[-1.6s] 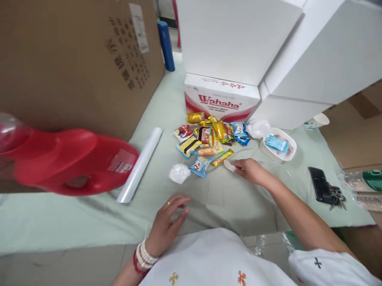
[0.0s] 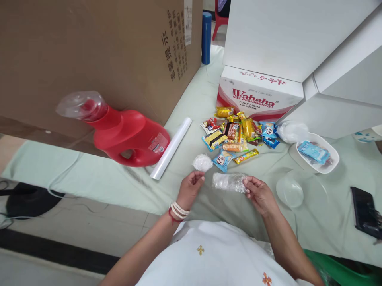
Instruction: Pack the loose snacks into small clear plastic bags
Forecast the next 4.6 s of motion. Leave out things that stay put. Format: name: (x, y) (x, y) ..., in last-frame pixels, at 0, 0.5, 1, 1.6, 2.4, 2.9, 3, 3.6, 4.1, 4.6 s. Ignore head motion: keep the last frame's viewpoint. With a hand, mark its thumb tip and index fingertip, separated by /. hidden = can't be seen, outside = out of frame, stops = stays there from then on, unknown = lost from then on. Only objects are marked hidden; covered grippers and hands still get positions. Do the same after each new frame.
small clear plastic bag: (230, 183) (237, 185) (232, 183) (239, 179) (231, 182) (228, 182) (229, 186) (238, 188) (225, 178) (219, 181)
left hand: (207, 176)/(205, 176) (220, 185)/(222, 187) (219, 195)/(218, 193) (236, 179)/(234, 183) (226, 171)/(221, 176) (225, 171)/(219, 175) (219, 166)/(215, 170) (225, 182)/(219, 183) (211, 170)/(206, 174) (202, 164)/(198, 169)
right hand: (243, 180)/(243, 182) (259, 176)/(258, 177) (242, 180)/(240, 174) (245, 174)/(244, 171) (241, 182)/(246, 172) (244, 177)/(244, 178) (245, 175)/(244, 177) (246, 163)/(248, 165) (233, 195)/(231, 190) (240, 200)/(238, 201)

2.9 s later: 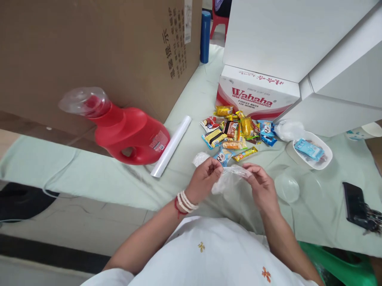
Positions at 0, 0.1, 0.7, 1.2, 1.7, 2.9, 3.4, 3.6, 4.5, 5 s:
small clear plastic bag: (229, 178) (230, 181) (238, 184) (226, 175) (220, 178) (227, 195) (231, 193) (232, 188) (224, 180) (227, 181)
left hand: (226, 167)/(221, 171) (221, 163)/(216, 167) (226, 178)/(219, 180) (212, 167)/(206, 171) (203, 162)/(199, 166) (231, 174)/(228, 178) (229, 174)/(227, 179) (221, 170)/(219, 175) (196, 161)/(194, 164) (204, 168)/(200, 171)
right hand: (244, 173)/(244, 174) (246, 171)/(244, 174) (246, 160)/(248, 162) (233, 191)/(232, 186) (241, 196)/(237, 197) (233, 185)/(225, 181) (232, 174)/(232, 177) (239, 173)/(240, 176) (252, 179)/(253, 181) (255, 173)/(257, 176)

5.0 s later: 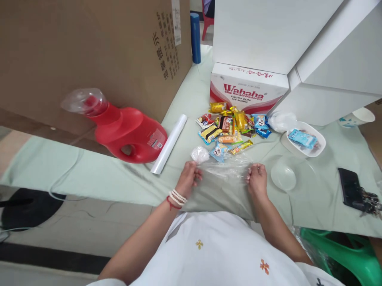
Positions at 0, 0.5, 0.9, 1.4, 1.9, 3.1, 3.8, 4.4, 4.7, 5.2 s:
small clear plastic bag: (224, 172) (234, 175) (233, 183) (221, 185) (233, 186) (234, 189) (228, 189) (227, 182) (226, 181) (227, 179)
orange snack packet: (229, 139) (229, 139) (229, 139) (229, 139) (229, 139) (256, 145) (227, 188) (227, 185) (228, 184) (228, 181)
long yellow snack packet: (241, 148) (241, 148) (241, 148) (241, 148) (241, 148) (246, 145) (226, 180) (227, 178) stops
left hand: (201, 162)/(198, 165) (208, 162)/(206, 166) (224, 166)/(222, 166) (197, 179)/(192, 173) (204, 186)/(213, 171) (214, 182)/(216, 168) (193, 207)/(207, 197) (202, 185)/(204, 188) (208, 188)/(209, 174) (211, 180)/(212, 184)
right hand: (251, 163)/(254, 167) (250, 170)/(255, 172) (241, 174)/(246, 179) (251, 171)/(250, 175) (256, 169)/(255, 169) (250, 156)/(250, 143) (245, 216)/(238, 196) (250, 187)/(251, 192) (246, 174)/(249, 178) (246, 170)/(248, 175)

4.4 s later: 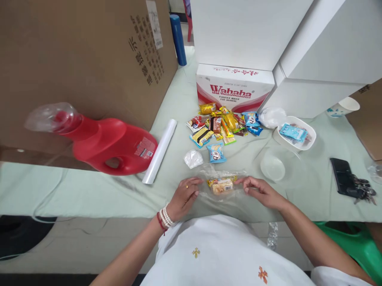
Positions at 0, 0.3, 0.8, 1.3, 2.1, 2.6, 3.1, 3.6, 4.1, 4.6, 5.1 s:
small clear plastic bag: (223, 185) (221, 184) (222, 181) (228, 183) (229, 184) (216, 175) (216, 177) (228, 181) stops
orange snack packet: (223, 188) (223, 186) (224, 183) (223, 185) (222, 184) (216, 177) (216, 178) (228, 181) stops
left hand: (196, 191)/(199, 193) (202, 194)/(203, 178) (205, 185)/(207, 188) (208, 172)/(206, 178) (210, 168)/(208, 173) (207, 168)/(207, 159) (209, 175)/(207, 175) (219, 181)/(226, 176) (223, 179)/(225, 177) (225, 179)/(218, 172) (229, 177)/(224, 163)
right hand: (245, 188)/(247, 192) (240, 175)/(244, 178) (240, 171)/(243, 175) (246, 178)/(238, 171) (229, 163)/(228, 164) (225, 189)/(214, 184) (224, 186)/(214, 184) (239, 185)/(235, 177) (244, 189)/(243, 185) (239, 189)/(243, 184) (240, 187)/(242, 188)

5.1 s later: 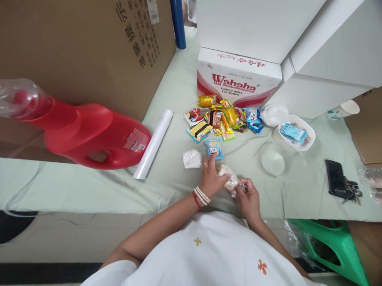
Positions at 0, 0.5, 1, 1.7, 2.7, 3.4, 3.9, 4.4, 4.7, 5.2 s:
small clear plastic bag: (229, 179) (238, 173) (270, 155) (306, 121) (319, 117) stops
orange snack packet: (228, 178) (239, 170) (250, 162) (301, 124) (292, 132) stops
long yellow snack packet: hidden hidden (257, 160) (308, 119) (302, 128) stops
clear plastic bowl: (278, 162) (278, 162) (278, 162) (278, 162) (282, 160) (284, 152) (347, 141) (324, 137) (319, 139) (319, 139)
left hand: (227, 175)/(222, 161) (230, 177)/(234, 177) (227, 189)/(227, 170) (189, 191)/(183, 183) unknown
right hand: (237, 185)/(239, 186) (238, 178)/(229, 177) (263, 169)/(260, 161) (321, 114)/(316, 122) (293, 181)/(286, 176) (301, 171)/(293, 169) (339, 152)/(338, 152) (319, 157)/(316, 156) (325, 153)/(324, 142) (276, 115)/(274, 116)

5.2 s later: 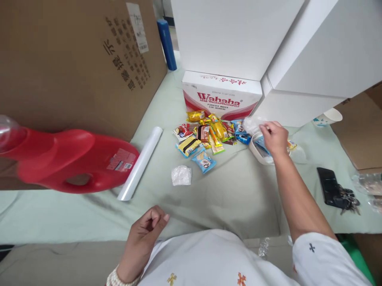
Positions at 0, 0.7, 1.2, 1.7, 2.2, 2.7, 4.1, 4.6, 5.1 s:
small clear plastic bag: (253, 125) (226, 168) (216, 182) (210, 171) (214, 181) (220, 168) (241, 153) (234, 208) (222, 189)
small folded clear plastic bag: hidden (199, 206) (185, 199) (185, 199) (185, 199) (185, 199) (185, 199) (185, 199) hidden
left hand: (169, 212)/(153, 227) (200, 197)/(200, 196) (212, 183)/(211, 186) (209, 184)/(208, 184) (208, 181)/(209, 182) (204, 188)/(204, 188) (224, 188)/(226, 192) (223, 175)/(220, 177) (202, 169)/(202, 175)
right hand: (260, 127)/(259, 128) (228, 173)/(232, 171) (219, 177)/(220, 176) (215, 176)/(218, 171) (224, 178)/(224, 175) (245, 170)/(245, 169) (238, 151)/(242, 152) (229, 177)/(228, 177) (234, 171)/(230, 173)

